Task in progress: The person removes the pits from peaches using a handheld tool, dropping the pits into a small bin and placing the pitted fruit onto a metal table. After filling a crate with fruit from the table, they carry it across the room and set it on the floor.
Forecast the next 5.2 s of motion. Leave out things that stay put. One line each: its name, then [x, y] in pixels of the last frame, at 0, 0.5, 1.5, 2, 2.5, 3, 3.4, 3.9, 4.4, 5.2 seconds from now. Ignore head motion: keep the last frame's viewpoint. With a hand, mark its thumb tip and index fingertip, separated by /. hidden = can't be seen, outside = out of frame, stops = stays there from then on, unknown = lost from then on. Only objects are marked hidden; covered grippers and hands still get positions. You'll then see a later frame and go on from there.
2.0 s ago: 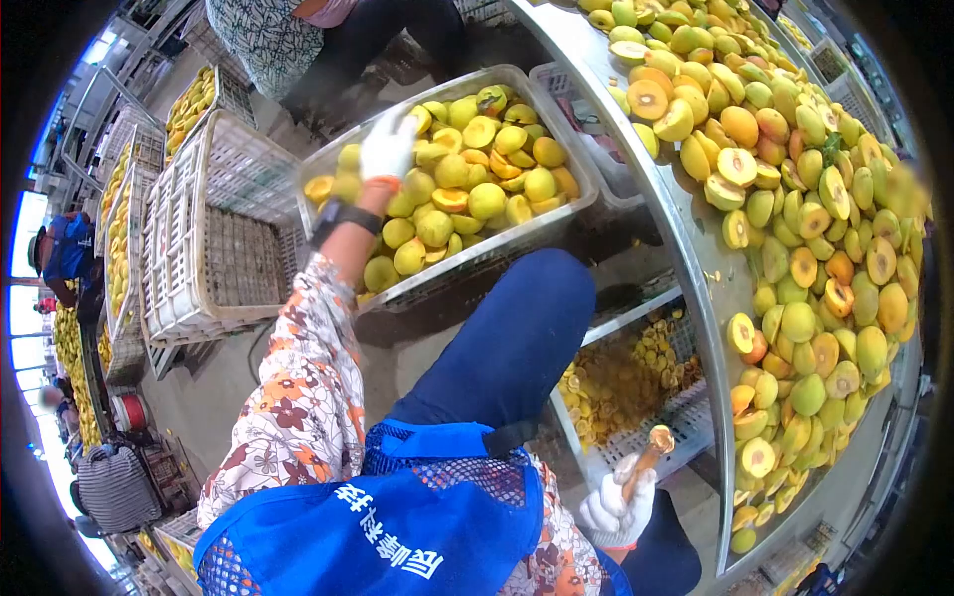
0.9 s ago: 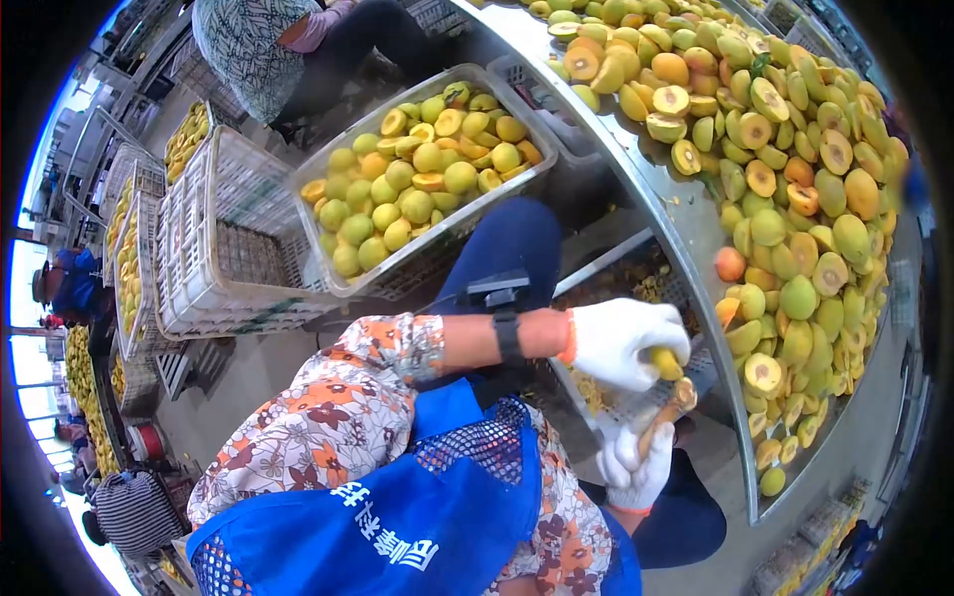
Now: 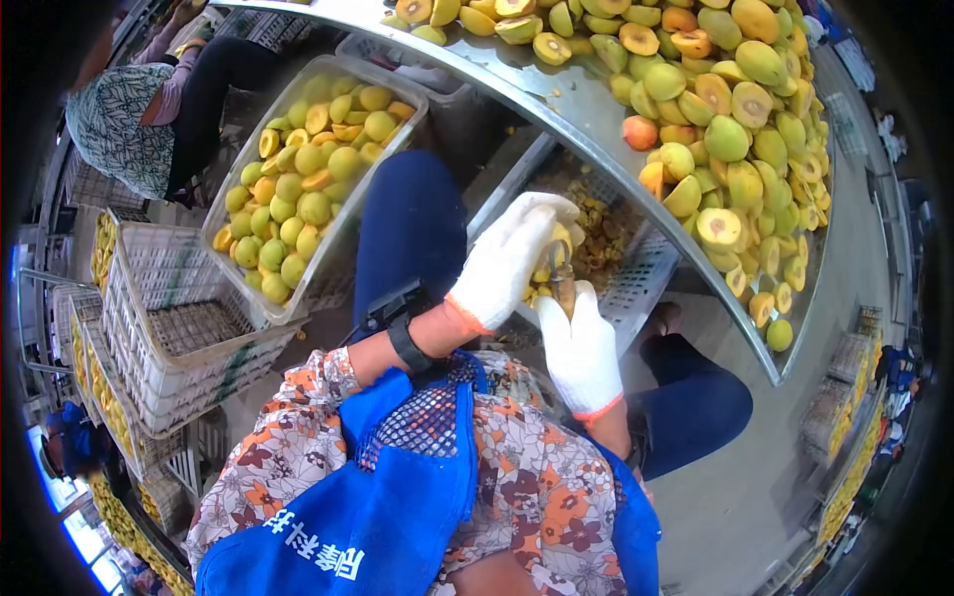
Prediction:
wooden-handled pitting tool: [563, 286] [557, 297] [563, 303] [590, 320] [588, 301] [615, 318] [663, 299] [607, 306] [608, 327] [596, 320]
yellow-green peach half: [556, 246] [577, 248] [531, 200] [342, 158] hidden hidden hidden hidden hidden hidden
large yellow peach half: [683, 197] [683, 197] [683, 197] [683, 197] [683, 197] [683, 160] [625, 233] [621, 261] stops
left hand: [543, 207]/[573, 213] [579, 230]/[577, 258] [504, 128]/[558, 185] [352, 182]/[357, 174] [631, 164]/[635, 140] [679, 180]/[663, 144] [614, 176]/[657, 205] [630, 223]/[644, 234] [643, 274]/[634, 269] [640, 249]/[644, 253]
right hand: [544, 310]/[550, 292] [547, 314]/[541, 317] [588, 322]/[550, 360] [602, 318]/[576, 338] [595, 315]/[571, 334] [613, 339]/[594, 353] [652, 316]/[639, 318] [585, 340]/[582, 312] [586, 328]/[581, 330] [558, 356]/[566, 317]

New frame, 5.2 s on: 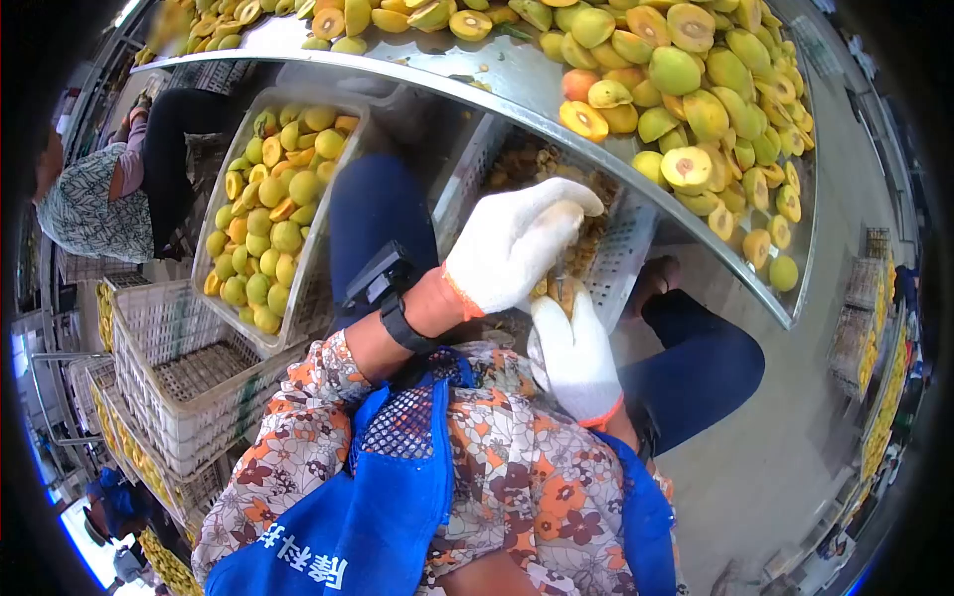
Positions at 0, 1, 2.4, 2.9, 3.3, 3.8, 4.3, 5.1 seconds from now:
wooden-handled pitting tool: [563, 294] [553, 304] [557, 285] [565, 292] [557, 293] [547, 287] [551, 297] [601, 278]
large yellow peach half: [566, 226] [564, 247] [488, 167] [308, 184] hidden hidden hidden hidden
left hand: [574, 209]/[591, 212] [571, 239]/[575, 249] [444, 128]/[489, 131] [311, 203]/[311, 177] [302, 208]/[297, 190] [318, 192]/[311, 167] [309, 189]/[299, 165] [613, 96]/[606, 69]
right hand: [528, 338]/[532, 295] [571, 299]/[544, 331] [580, 294]/[547, 328] [578, 288]/[552, 309] [573, 288]/[546, 312] [564, 281]/[532, 308] [564, 290]/[540, 311] [594, 304]/[582, 315]

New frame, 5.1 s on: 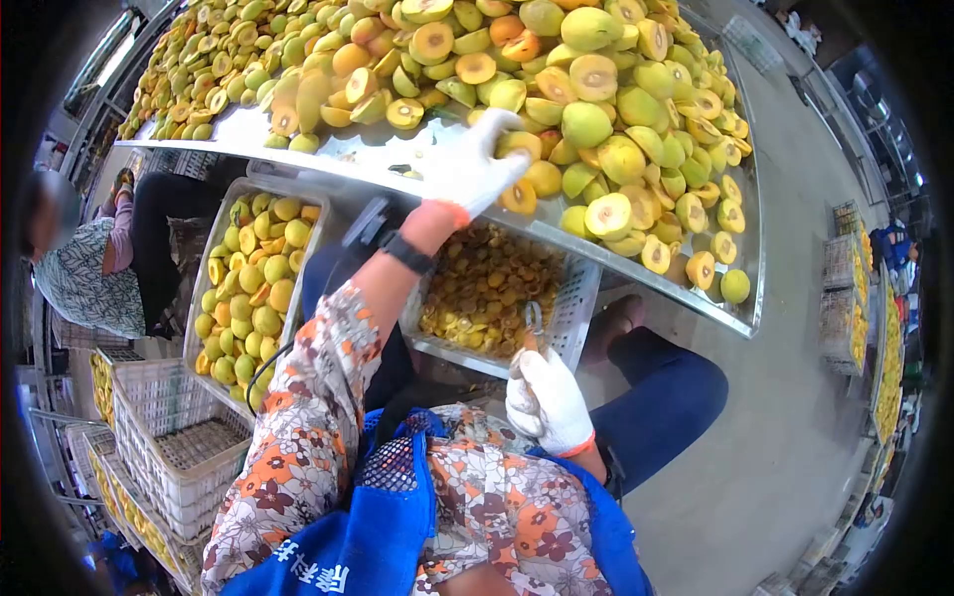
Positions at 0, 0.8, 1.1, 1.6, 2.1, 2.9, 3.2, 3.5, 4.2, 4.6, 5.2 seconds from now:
wooden-handled pitting tool: [532, 334] [518, 343] [515, 346] [508, 369] [490, 368] [488, 339] [478, 325] [466, 313] [461, 301] [456, 299] [451, 299]
yellow peach half: [519, 148] [513, 297] [511, 303] [503, 316] [474, 320] hidden hidden hidden hidden hidden hidden
left hand: [523, 167]/[517, 141] [497, 280]/[524, 280] [499, 282]/[517, 291] [501, 291]/[520, 299] [456, 273]/[493, 299] [230, 201]/[226, 198] [236, 214]/[231, 201] [242, 219]/[230, 215] [240, 220]/[230, 222] [188, 227]/[175, 234] [245, 201]/[235, 190]
right hand: [528, 358]/[520, 369] [500, 375]/[495, 350] [494, 372]/[487, 355] [527, 360]/[492, 388] [516, 356]/[481, 394] [505, 344]/[479, 368] [491, 331]/[473, 352] [478, 317]/[460, 340] [473, 305]/[455, 326] [466, 303]/[450, 324] [461, 303]/[446, 324]

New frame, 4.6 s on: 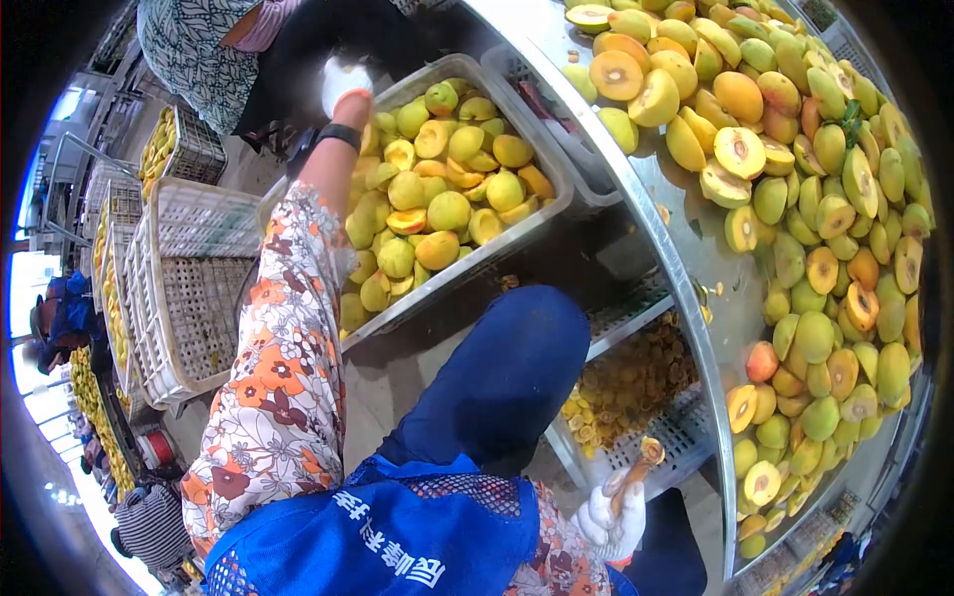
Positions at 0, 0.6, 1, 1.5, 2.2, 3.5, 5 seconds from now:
wooden-handled pitting tool: [637, 471] [631, 463] [633, 451] [631, 462] [637, 497] [664, 555] [624, 564]
orange peach half: [741, 407] [741, 407] [741, 407] [741, 407] [741, 407] [764, 457] [656, 538]
left hand: [363, 65]/[340, 59] [459, 89]/[454, 65] [463, 83]/[458, 56] [470, 104]/[478, 84] [517, 195]/[526, 165] [757, 477]/[777, 453] [671, 553]/[670, 544]
right hand: [641, 483]/[615, 490] [636, 475]/[610, 482] [638, 462]/[615, 469] [639, 473]/[613, 478] [639, 509]/[614, 514] [640, 566]/[637, 557] [628, 563]/[597, 574]

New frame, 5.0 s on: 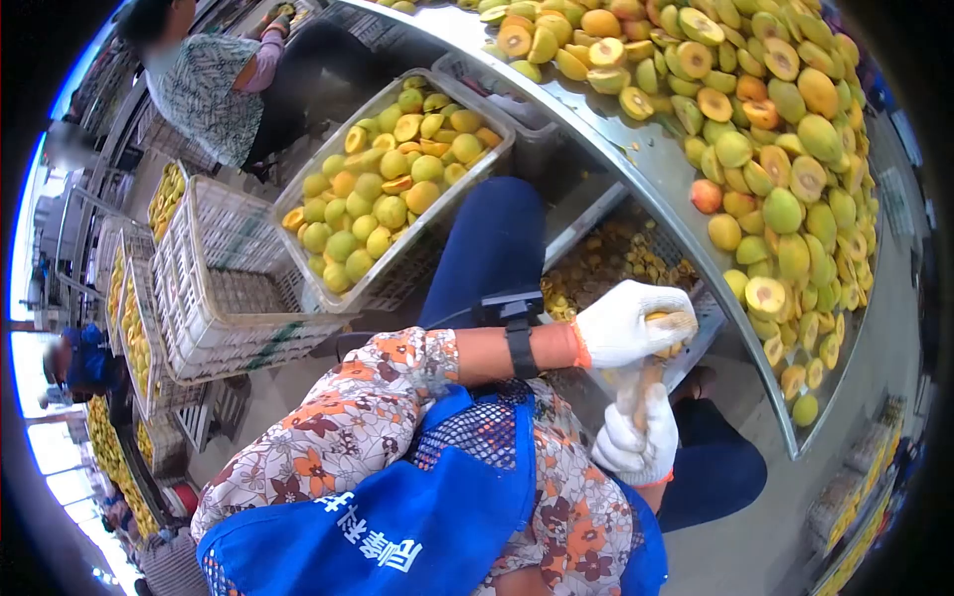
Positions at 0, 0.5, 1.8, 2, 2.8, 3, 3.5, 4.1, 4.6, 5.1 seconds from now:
wooden-handled pitting tool: [650, 378] [636, 386] [638, 340] [639, 337] [608, 343] [610, 340] [606, 340] [604, 338] [607, 336] [588, 342]
orange peach half: [666, 331] [649, 340] hidden hidden hidden hidden hidden hidden hidden hidden
left hand: [687, 332]/[684, 333] [676, 345]/[677, 345] [451, 176]/[458, 150] [450, 184]/[455, 159] [372, 145]/[364, 132] [374, 111]/[370, 97] [391, 120]/[383, 98] [386, 111]/[382, 108] [417, 105]/[412, 92] [409, 133]/[403, 116]
right hand: [656, 383]/[626, 395] [656, 390]/[610, 403] [648, 354]/[620, 370] [641, 344]/[622, 357] [595, 351]/[604, 365] [599, 352]/[611, 360] [595, 353]/[603, 362] [593, 347]/[602, 360] [598, 349]/[605, 360] [578, 344]/[598, 348]

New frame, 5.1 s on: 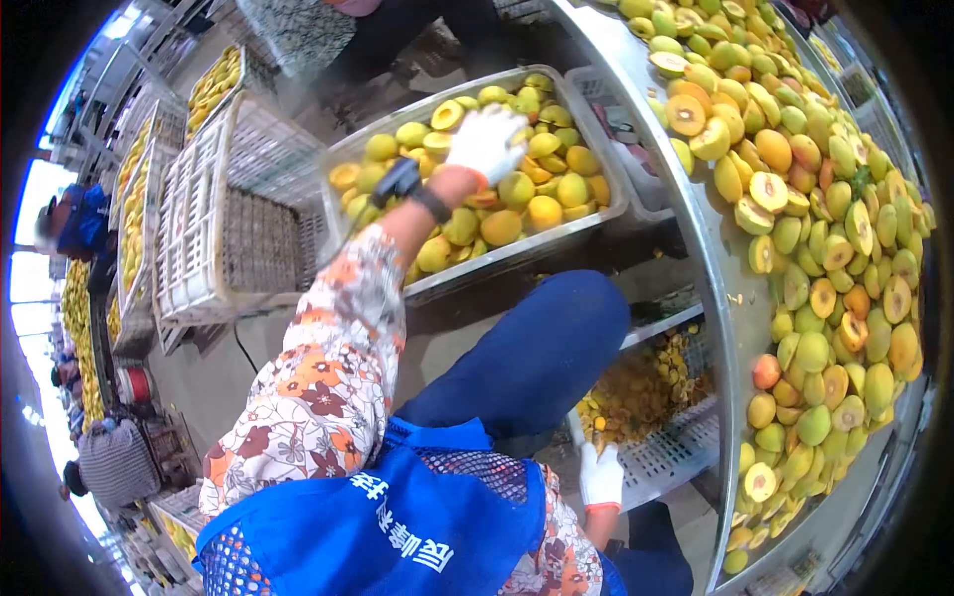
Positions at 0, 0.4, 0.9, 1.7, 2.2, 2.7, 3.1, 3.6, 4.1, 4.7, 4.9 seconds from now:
wooden-handled pitting tool: [599, 443] [595, 450] [658, 336] [614, 218] [618, 217] [621, 220] [624, 222] hidden hidden [427, 336] [345, 362]
white crate full of peach halves: [471, 179] [471, 179] [471, 179] [472, 201] [482, 210] [498, 216] [480, 201] [477, 202] [480, 198] [348, 291] [301, 320]
empty white plastic crate: [241, 213] [241, 213] [241, 213] [241, 213] [236, 233] [230, 167] [267, 178] stops
left hand: [520, 148]/[520, 122] [381, 269]/[367, 241] [353, 250]/[339, 247] [354, 255]/[336, 259] [298, 325]/[312, 335] [238, 220]/[235, 217] [339, 219]/[327, 216] [345, 224]/[337, 233] [336, 234]/[332, 237] [243, 326]/[242, 323] [218, 357]/[214, 353]
right hand: [591, 443]/[604, 448] [591, 457]/[604, 461] [638, 350]/[662, 336] [593, 212]/[603, 229] [596, 215]/[608, 226] [601, 216]/[605, 229] [603, 222]/[611, 233] [601, 217]/[606, 229] [607, 221]/[612, 234] [416, 333]/[417, 343] [332, 364]/[341, 366]

